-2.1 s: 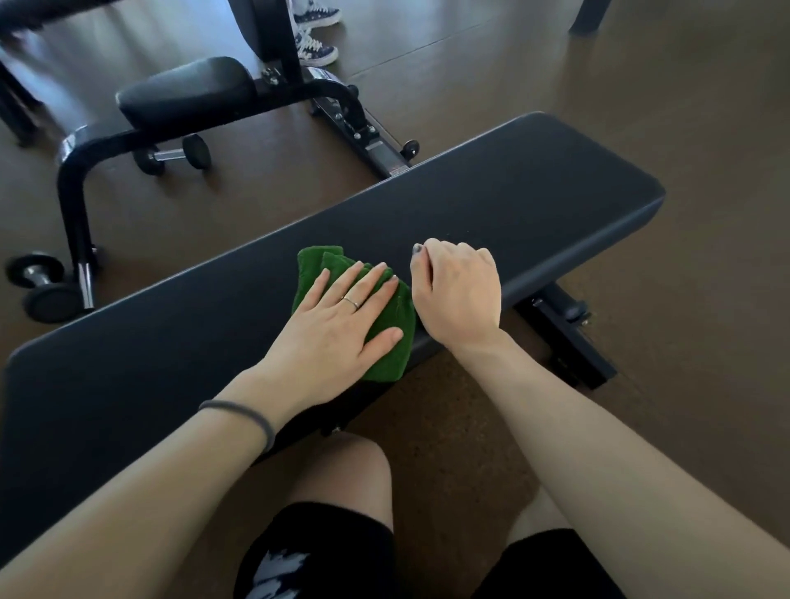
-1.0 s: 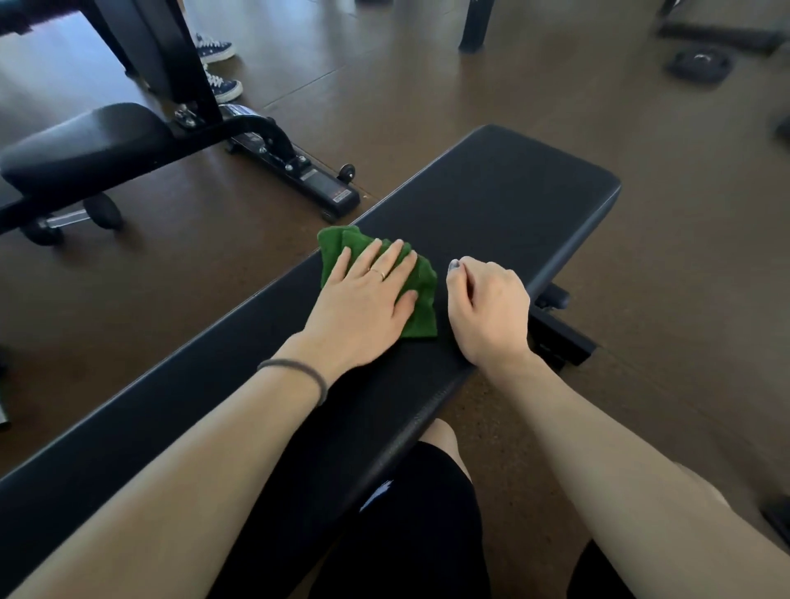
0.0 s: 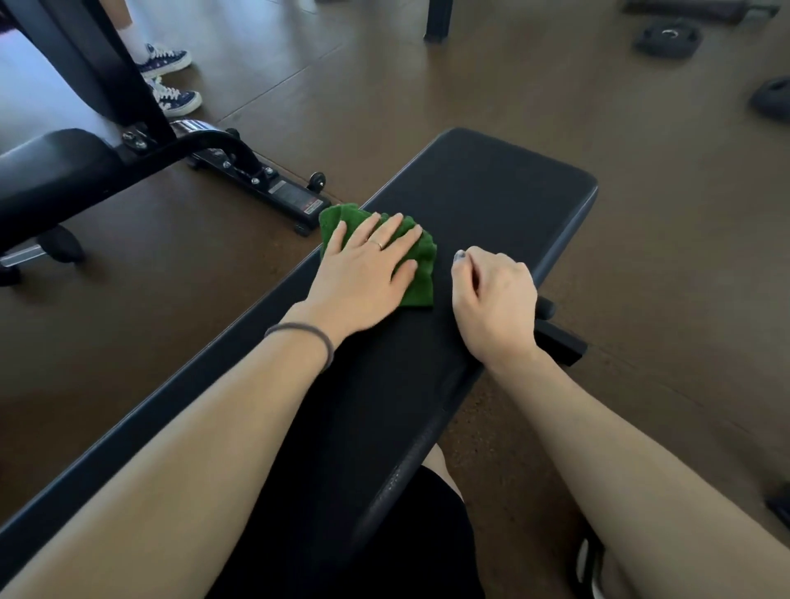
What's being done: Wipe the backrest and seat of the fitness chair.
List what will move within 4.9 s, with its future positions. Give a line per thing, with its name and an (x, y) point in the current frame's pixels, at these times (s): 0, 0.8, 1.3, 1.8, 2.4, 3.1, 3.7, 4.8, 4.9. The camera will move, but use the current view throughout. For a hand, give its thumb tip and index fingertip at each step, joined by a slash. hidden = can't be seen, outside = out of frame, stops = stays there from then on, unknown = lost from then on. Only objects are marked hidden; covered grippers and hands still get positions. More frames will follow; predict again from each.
green cleaning cloth: (378, 256) (409, 278) (422, 306) (439, 267) (456, 298) (495, 255) (510, 248) (551, 182) (541, 173)
left hand: (409, 268)/(414, 233) (436, 279)/(448, 245) (451, 317)/(462, 276) (474, 266)/(477, 227) (504, 313)/(493, 259) (538, 275)/(535, 218) (548, 267)/(558, 212) (593, 179)/(573, 156) (582, 170)/(567, 154)
right hand: (468, 248)/(475, 289) (495, 220)/(496, 258) (502, 220)/(500, 257) (528, 190)/(531, 223) (540, 235)/(534, 218) (571, 204)/(571, 184) (594, 194)/(571, 182) (586, 137)/(546, 162) (591, 135)/(554, 156)

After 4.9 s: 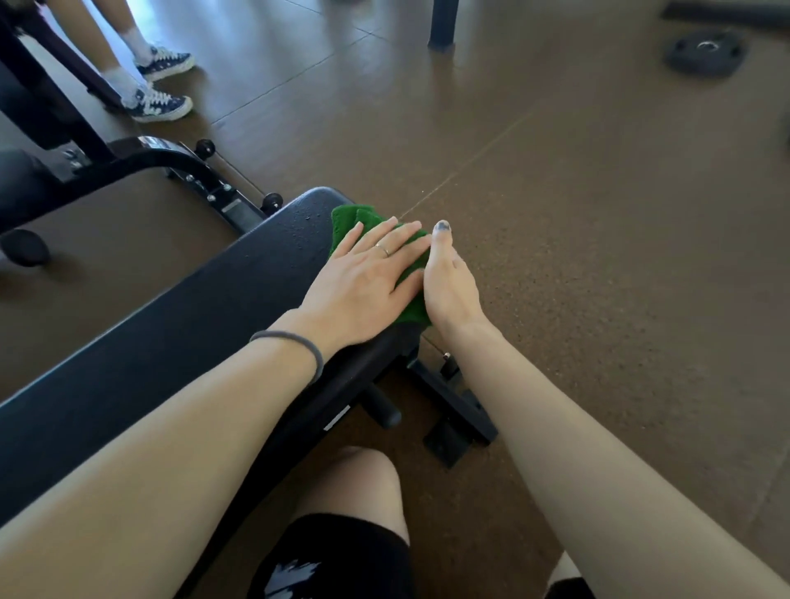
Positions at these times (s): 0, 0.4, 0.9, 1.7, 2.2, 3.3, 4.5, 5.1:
green cleaning cloth: (383, 262) (298, 301) (290, 284) (298, 224) (325, 215) (375, 241) (317, 217) (294, 236)
left hand: (422, 266)/(427, 237) (321, 311)/(337, 265) (313, 286)/(332, 246) (302, 215)/(303, 187) (351, 216)/(354, 186) (415, 260)/(428, 242) (319, 213)/(328, 193) (319, 243)/(321, 211)
right hand: (441, 223)/(423, 233) (399, 225)/(407, 252) (416, 227)/(398, 271) (415, 228)/(400, 272) (423, 228)/(399, 272) (444, 234)/(415, 248) (431, 240)/(407, 274) (433, 242)/(411, 262)

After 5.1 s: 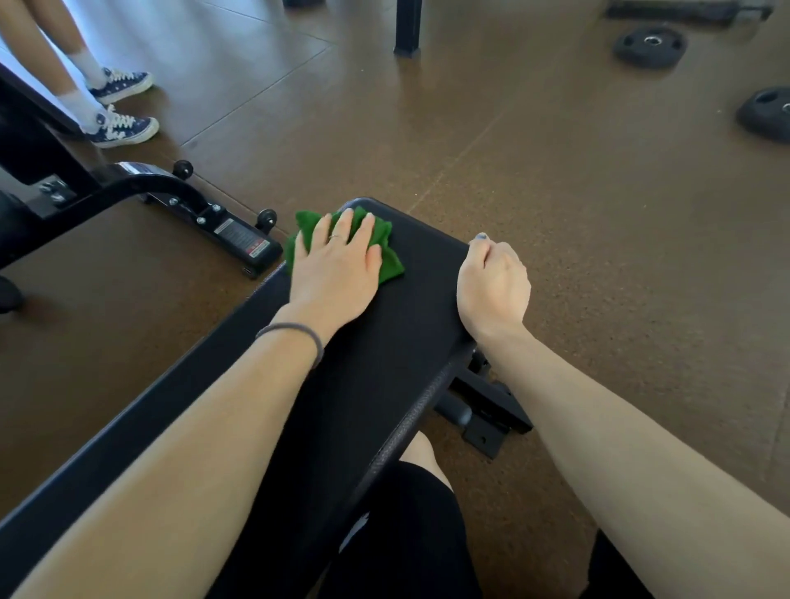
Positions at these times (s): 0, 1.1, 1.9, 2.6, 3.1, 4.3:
green cleaning cloth: (346, 249) (437, 300) hidden hidden hidden outside
left hand: (375, 253)/(367, 222) (475, 316)/(472, 268) unknown
right hand: (490, 240)/(465, 263) (503, 240)/(479, 248) unknown

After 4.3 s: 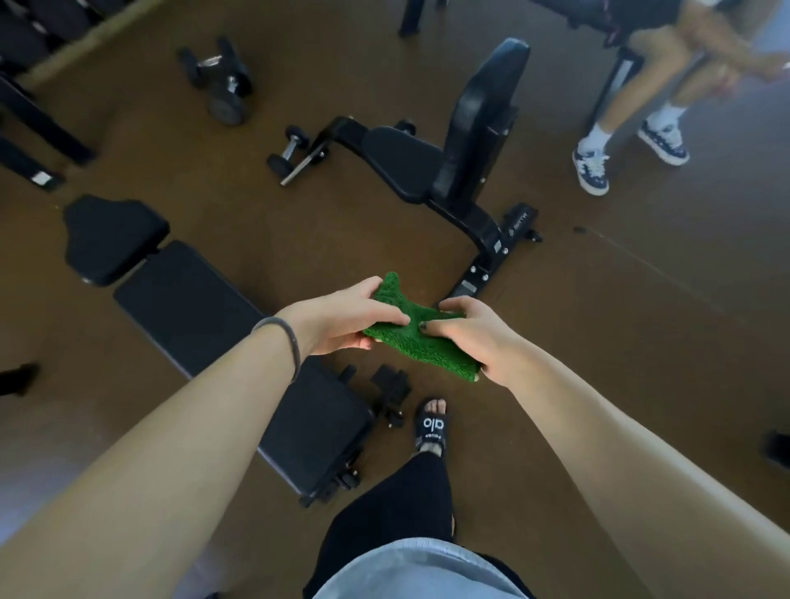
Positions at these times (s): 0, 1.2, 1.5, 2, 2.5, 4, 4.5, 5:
green cleaning cloth: (420, 331) (386, 74) (370, 65) (365, 90) (393, 147) (420, 153) (427, 159) (434, 161)
left hand: (407, 319)/(405, 301) (389, 69)/(389, 59) (363, 76)/(372, 62) (369, 81)/(367, 80) (390, 162)/(395, 152) (420, 159)/(433, 155) (428, 164)/(442, 161) (432, 170)/(445, 171)
right hand: (416, 324)/(433, 304) (406, 63)/(394, 83) (379, 45)/(369, 70) (393, 96)/(384, 104) (413, 149)/(420, 151) (425, 167)/(433, 169) (433, 174)/(443, 175) (430, 169)/(442, 177)

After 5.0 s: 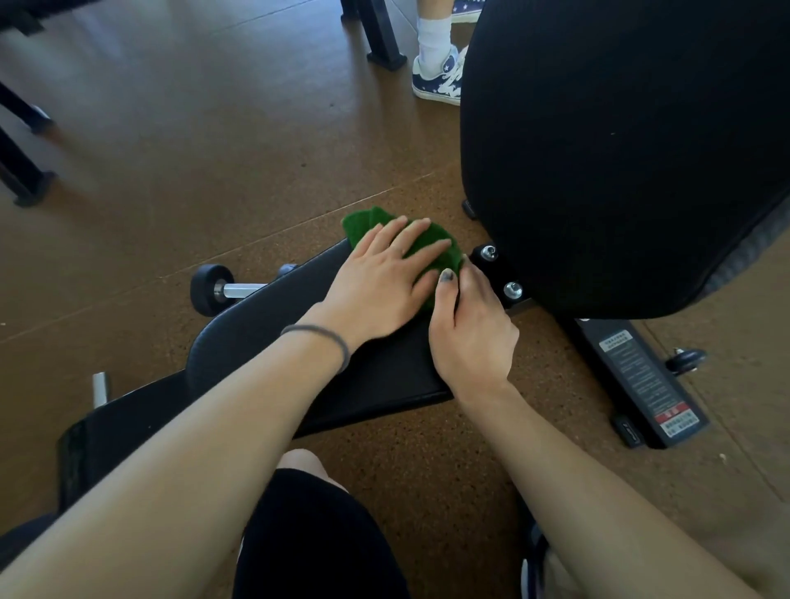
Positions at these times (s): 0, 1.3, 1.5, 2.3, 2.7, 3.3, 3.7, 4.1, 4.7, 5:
green cleaning cloth: (402, 253) (335, 273) (253, 317) (239, 335) (284, 359) (400, 348) (416, 331) (395, 347) (436, 332) (448, 291)
left hand: (436, 272)/(441, 244) (316, 277)/(315, 244) (249, 305)/(245, 285) (239, 354)/(229, 321) (327, 381)/(328, 336) (407, 409)/(421, 339) (451, 386)/(442, 312) (422, 398)/(429, 335) (471, 381)/(478, 322) (507, 316)/(508, 294)
right hand: (451, 272)/(458, 258) (438, 273)/(457, 256) (433, 275)/(456, 257) (435, 280)/(459, 259) (447, 279)/(458, 258) (478, 276)/(467, 259) (487, 275)/(465, 268) (488, 275)/(465, 272) (490, 270)/(464, 269) (520, 296)/(497, 292)

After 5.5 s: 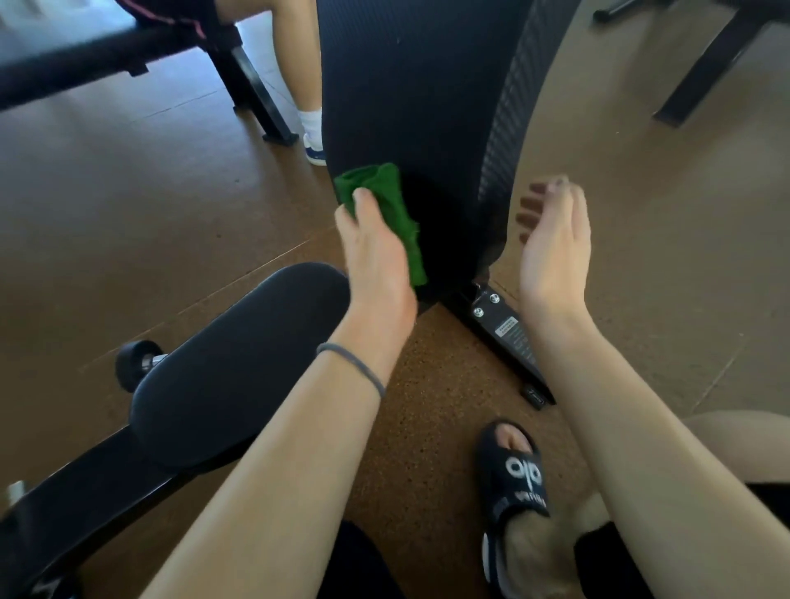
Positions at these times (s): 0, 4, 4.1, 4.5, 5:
green cleaning cloth: (384, 224) hidden (356, 131) (390, 60) outside

